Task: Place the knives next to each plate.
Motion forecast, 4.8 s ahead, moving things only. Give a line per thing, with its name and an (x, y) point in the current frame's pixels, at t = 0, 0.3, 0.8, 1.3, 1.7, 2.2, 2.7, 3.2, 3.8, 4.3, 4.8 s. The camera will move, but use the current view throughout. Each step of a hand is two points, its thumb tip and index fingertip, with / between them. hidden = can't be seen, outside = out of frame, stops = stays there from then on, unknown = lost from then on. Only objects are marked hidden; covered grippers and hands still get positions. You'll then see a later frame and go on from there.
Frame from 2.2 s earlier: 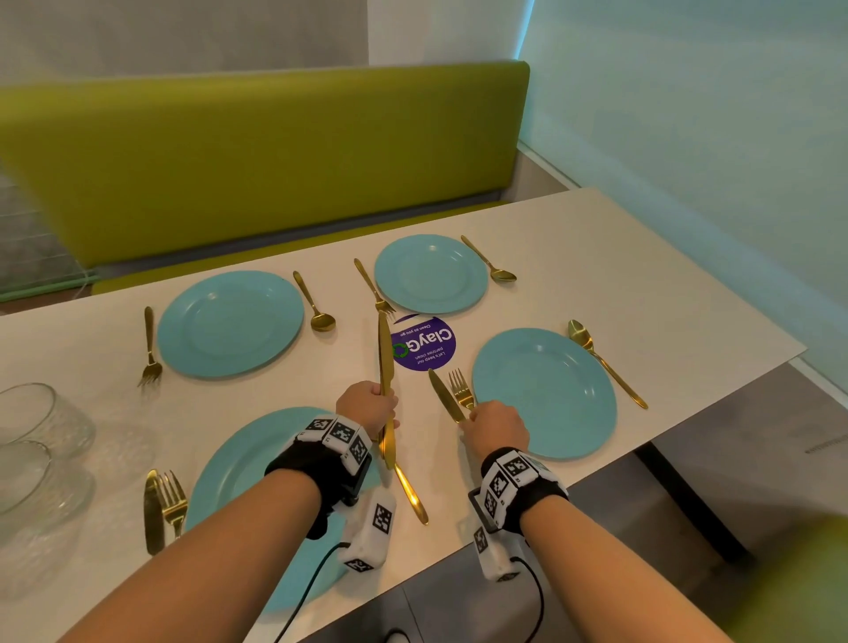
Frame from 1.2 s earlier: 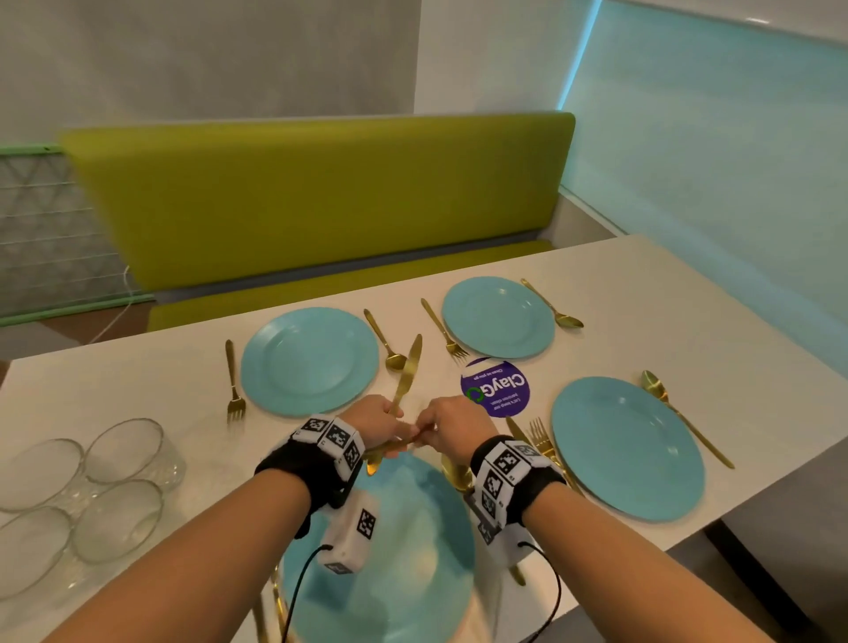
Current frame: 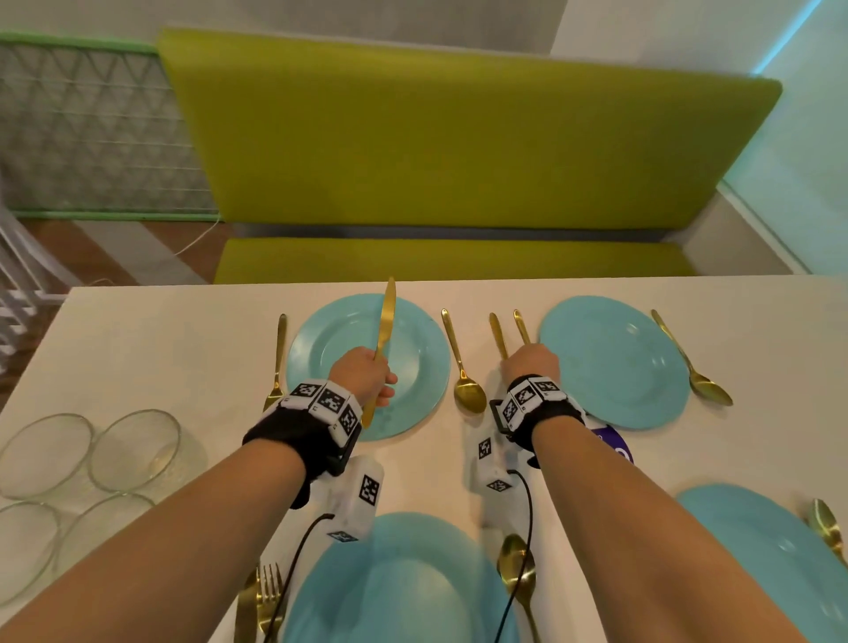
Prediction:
gold knife: (506, 358) (512, 351) (515, 349) (509, 328) (518, 369) stops
gold knife: (380, 353) (384, 344) (386, 345) (386, 359) (395, 382) (299, 496) (268, 443) (266, 389) (262, 373) (272, 357) (268, 361)
left hand: (386, 363)/(389, 364) (388, 350)/(392, 357) (392, 353)/(398, 361) (390, 374)/(394, 375) (371, 412)/(373, 393) (242, 535)/(272, 472) (143, 394)/(144, 370) (130, 345)/(121, 345) (140, 333)/(142, 330) (142, 332)/(140, 330) (147, 336)/(149, 333)
right hand: (515, 358)/(519, 364) (520, 358)/(521, 364) (523, 354)/(522, 360) (496, 335)/(507, 335) (389, 394)/(377, 374) (247, 513)/(251, 502) (251, 440)/(265, 440) (248, 367)/(277, 374) (257, 358)/(272, 360) (270, 343)/(283, 346) (253, 352)/(276, 354)

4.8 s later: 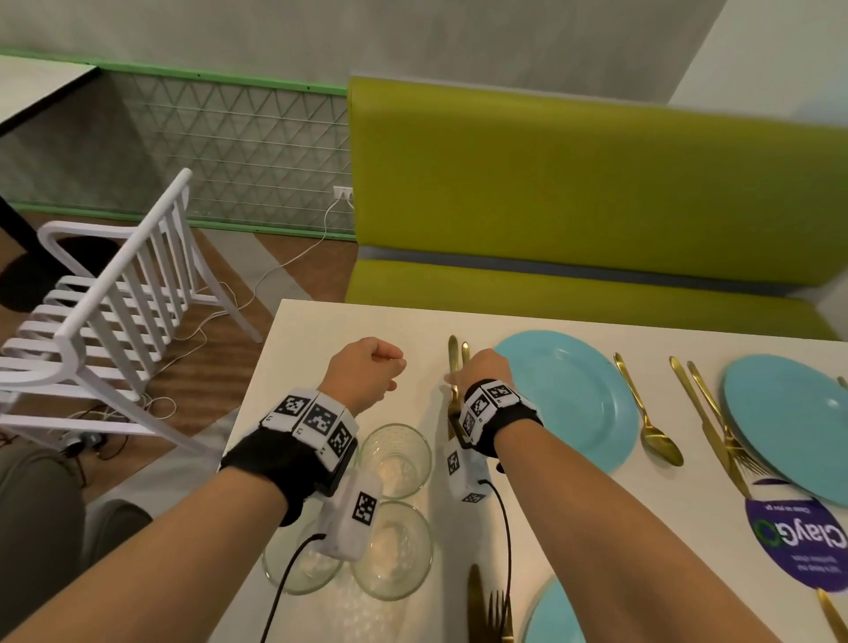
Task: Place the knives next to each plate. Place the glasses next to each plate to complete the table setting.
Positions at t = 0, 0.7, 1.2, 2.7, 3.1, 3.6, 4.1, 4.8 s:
clear drinking glass: (392, 549) (392, 549) (392, 549) (564, 623) (834, 626) outside outside outside
clear drinking glass: (302, 552) (302, 552) (302, 552) (413, 586) (600, 537) (779, 494) (790, 499) (777, 504)
left hand: (401, 357)/(402, 354) (475, 517)/(480, 511) outside outside/(395, 545) (625, 627)/(582, 508) (833, 565)/(770, 468) outside/(791, 472) (847, 572)/(788, 482)
right hand: (447, 376)/(465, 381) (494, 529)/(510, 540) (423, 629)/(455, 586) outside/(583, 594) (775, 639)/outside outside outside outside

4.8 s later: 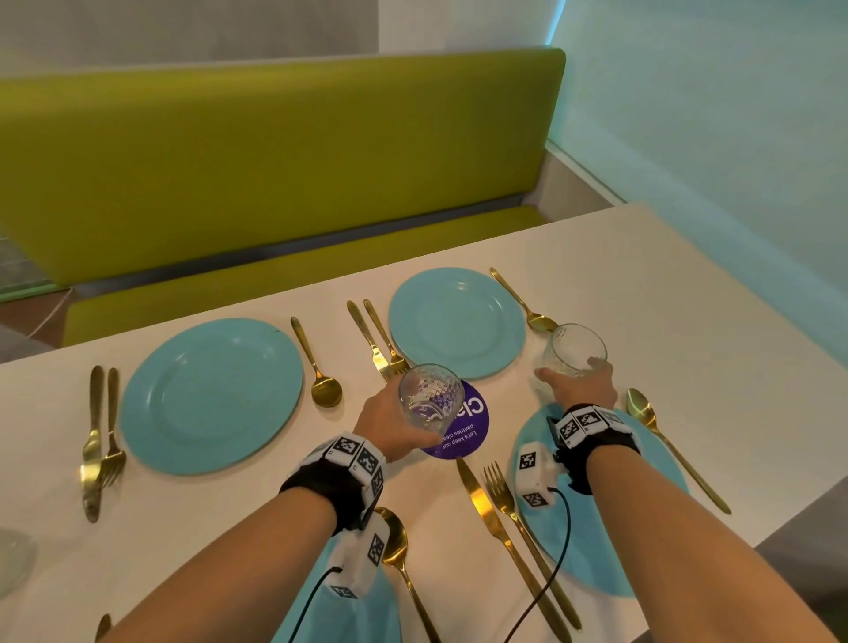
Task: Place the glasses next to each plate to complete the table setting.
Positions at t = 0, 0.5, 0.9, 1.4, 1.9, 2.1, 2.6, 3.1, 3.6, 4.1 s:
clear drinking glass: (429, 399) (444, 405) (451, 408) (448, 417) stops
clear drinking glass: (13, 562) (13, 562) (13, 562) (13, 562) (13, 562) (13, 562) (1, 530) (259, 428) (365, 437) (365, 442)
clear drinking glass: outside outside outside outside outside outside outside outside (150, 500) (145, 514)
left hand: (450, 437)/(419, 379) (465, 448)/(437, 385) (451, 457)/(422, 384) (219, 533)/(214, 500) outside outside outside (55, 555)/(30, 484) (183, 542)/(161, 467) (180, 560)/(162, 481)
right hand: (539, 367)/(588, 363) (548, 381)/(608, 369) (550, 399)/(621, 381) (409, 436)/(467, 401) outside/(30, 520) outside/(19, 523) outside/(10, 523) (189, 479)/(270, 429) (317, 467)/(388, 437) (318, 481)/(387, 440)

